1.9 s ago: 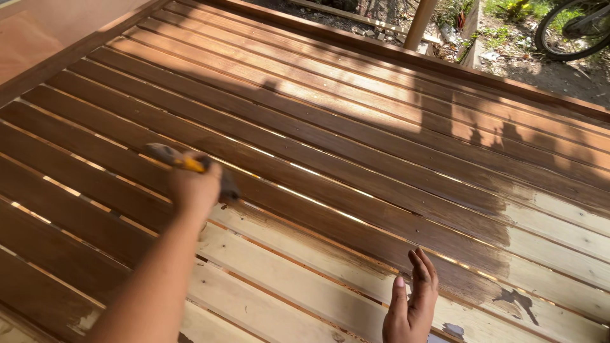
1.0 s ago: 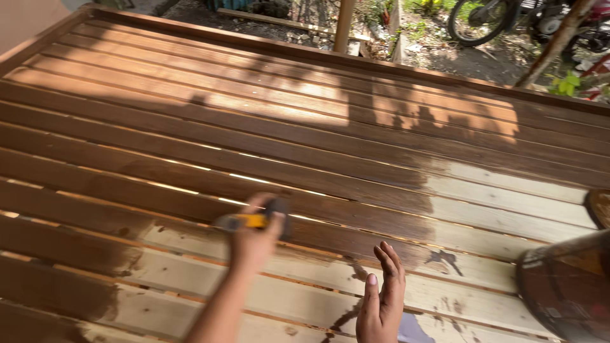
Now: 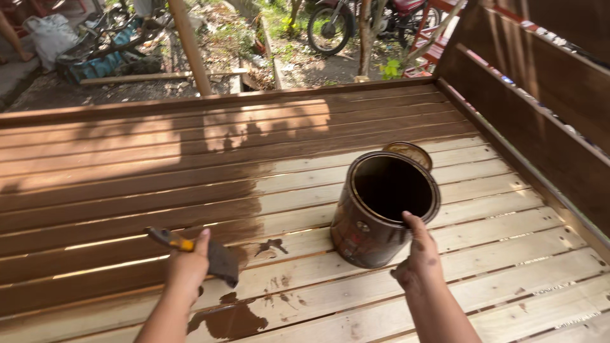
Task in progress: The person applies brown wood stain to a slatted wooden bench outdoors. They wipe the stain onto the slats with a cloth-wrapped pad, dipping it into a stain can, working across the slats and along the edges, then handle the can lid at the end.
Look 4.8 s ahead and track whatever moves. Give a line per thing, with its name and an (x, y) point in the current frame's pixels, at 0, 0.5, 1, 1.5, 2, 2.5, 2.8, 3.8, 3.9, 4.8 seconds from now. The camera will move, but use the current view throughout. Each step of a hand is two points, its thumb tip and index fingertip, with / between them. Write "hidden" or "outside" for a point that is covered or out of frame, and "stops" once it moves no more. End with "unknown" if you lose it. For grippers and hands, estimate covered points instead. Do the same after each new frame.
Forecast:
cloth-wrapped brush with yellow and grey handle: (198, 252) (229, 214) (353, 260) (312, 251) (271, 242) (207, 298) (113, 306) (160, 297) (91, 310) (262, 277)
open can of brown wood stain: (383, 208) (369, 219) (352, 259) (330, 262) (330, 248) (319, 271) (334, 272) (375, 264) (400, 263) (400, 263)
left hand: (206, 231)/(204, 248) (244, 198)/(246, 197) (362, 271)/(363, 254) (342, 282)/(342, 270) (269, 233)/(282, 217) (186, 299)/(199, 278) (102, 304)/(111, 291) (164, 293)/(166, 279) (102, 299)/(104, 284) (273, 290)/(273, 277)
right hand: (408, 213)/(408, 222) (412, 231)/(421, 220) (396, 236)/(380, 206) (372, 241)/(357, 203) (369, 232)/(352, 196) (334, 255)/(315, 220) (327, 242)/(329, 223) (246, 264)/(267, 231) (200, 284)/(215, 248) (299, 290)/(321, 266)

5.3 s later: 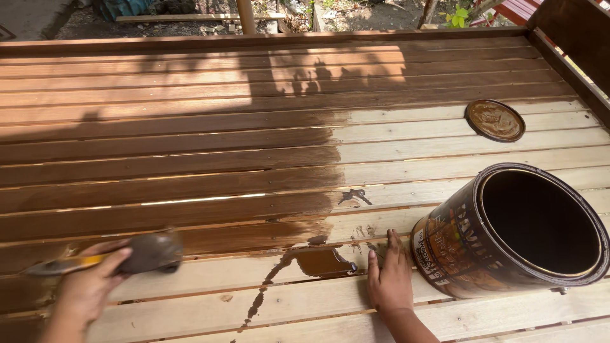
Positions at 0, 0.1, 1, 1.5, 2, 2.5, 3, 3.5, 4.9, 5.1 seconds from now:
cloth-wrapped brush with yellow and grey handle: (116, 257) (225, 235) (289, 230) (291, 225) (172, 238) (153, 241) (30, 267) (226, 241) outside (36, 281)
left hand: (131, 246)/(128, 238) (234, 229)/(232, 222) (296, 236)/(297, 228) (299, 222)/(296, 219) (185, 230)/(180, 224) (162, 235)/(169, 233) (49, 257)/(43, 249) (236, 248)/(238, 239) outside/(5, 284) (56, 289)/(60, 284)
right hand: (372, 253)/(393, 230) (373, 253)/(393, 230) (370, 253)/(390, 231) (372, 252)/(390, 231) (282, 269)/(298, 236) (260, 272)/(274, 233) (269, 270)/(277, 232) stops

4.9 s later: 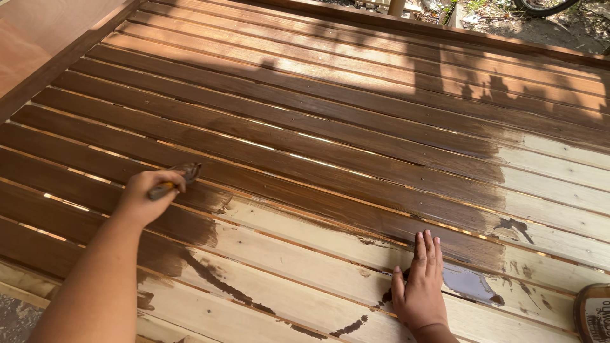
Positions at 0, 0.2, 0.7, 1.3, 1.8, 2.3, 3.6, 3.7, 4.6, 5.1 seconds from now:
cloth-wrapped brush with yellow and grey handle: (175, 181) (211, 195) (224, 198) (243, 207) (442, 271) (340, 233) (300, 171) (348, 188) (361, 184) (272, 182)
left hand: (183, 190)/(190, 187) (220, 207)/(225, 204) (226, 209)/(235, 207) (248, 215)/(256, 210) (453, 286)/(456, 280) (340, 250)/(350, 248) (311, 185)/(297, 180) (354, 197)/(345, 193) (373, 180)/(363, 177) (280, 192)/(268, 187)
right hand: (399, 268)/(422, 234) (399, 268)/(423, 234) (399, 268)/(422, 235) (402, 267)/(426, 234) (473, 285)/(511, 258) (469, 275)/(505, 250) (507, 294)/(548, 277) (523, 299)/(561, 283) (544, 290)/(581, 279) (527, 303)/(561, 287)

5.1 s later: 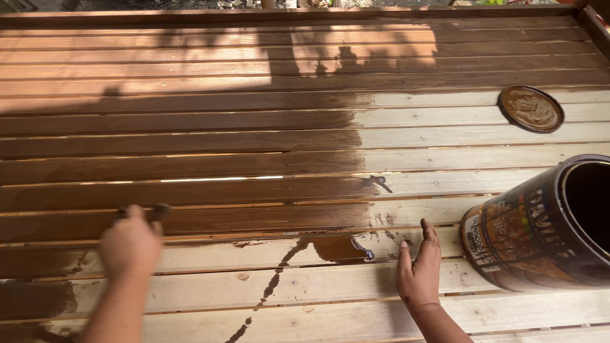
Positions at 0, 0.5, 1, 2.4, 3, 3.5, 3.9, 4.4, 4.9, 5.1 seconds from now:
cloth-wrapped brush with yellow and grey handle: (141, 214) (381, 229) (242, 247) (302, 240) (170, 250) (247, 247) (78, 257) (104, 258) (121, 254) (88, 252)
left hand: (154, 222)/(139, 221) (397, 229)/(391, 214) (255, 239)/(247, 228) (310, 235)/(306, 225) (186, 241)/(186, 232) (262, 243)/(257, 230) (102, 253)/(96, 240) (127, 270)/(127, 248) (145, 258)/(142, 252) (128, 250)/(110, 236)
right hand: (404, 244)/(425, 220) (442, 258)/(464, 234) (398, 260)/(416, 234) (381, 259)/(399, 240) (381, 260)/(399, 241) (385, 257)/(400, 238) (346, 253)/(361, 226) (281, 260)/(286, 225) (271, 252)/(282, 215) (269, 254)/(281, 213)

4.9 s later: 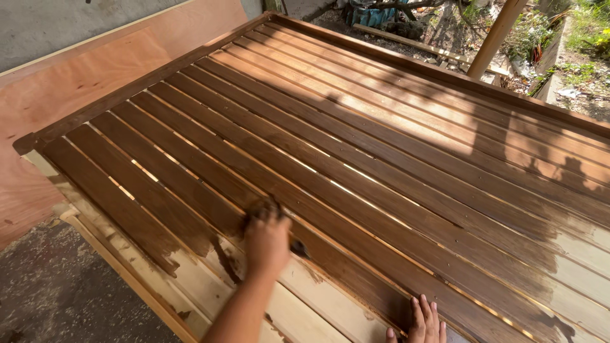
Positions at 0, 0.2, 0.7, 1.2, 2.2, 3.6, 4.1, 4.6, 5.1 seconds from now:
cloth-wrapped brush with yellow and grey handle: (274, 224) (258, 208) (240, 194) (383, 316) (426, 285) (212, 183) (373, 284) outside outside
left hand: (286, 239)/(285, 232) (280, 225)/(275, 205) (255, 217)/(256, 194) (379, 316)/(388, 306) (451, 296)/(444, 298) (227, 177)/(225, 177) (398, 286)/(394, 283) outside outside
right hand: (384, 313)/(416, 287) (380, 312)/(415, 285) (384, 315)/(418, 289) (406, 331)/(435, 307) outside outside outside outside outside

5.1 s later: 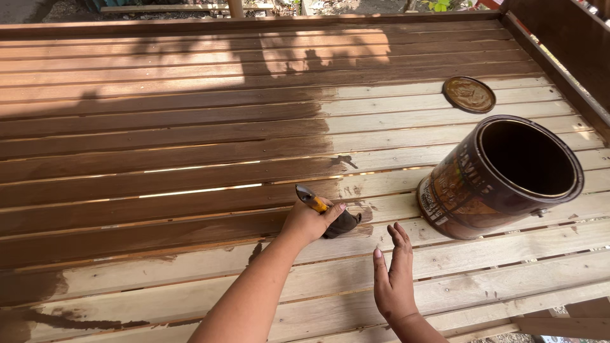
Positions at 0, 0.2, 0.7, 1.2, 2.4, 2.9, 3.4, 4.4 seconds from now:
cloth-wrapped brush with yellow and grey handle: (326, 212) (290, 217) (52, 249) (76, 255) (204, 224) (167, 228) (192, 224) outside
left hand: (343, 205)/(332, 210) (305, 215)/(295, 217) (78, 233)/(76, 238) (88, 248)/(75, 259) (214, 209)/(218, 210) (181, 208)/(182, 210) (200, 208)/(204, 209) (2, 236)/outside
right hand: (378, 251)/(391, 227) (356, 249)/(368, 224) (280, 249)/(292, 223) (287, 252)/(299, 225) (340, 241)/(363, 212) (338, 245)/(365, 215) (338, 245)/(363, 214) (346, 239)/(372, 209)

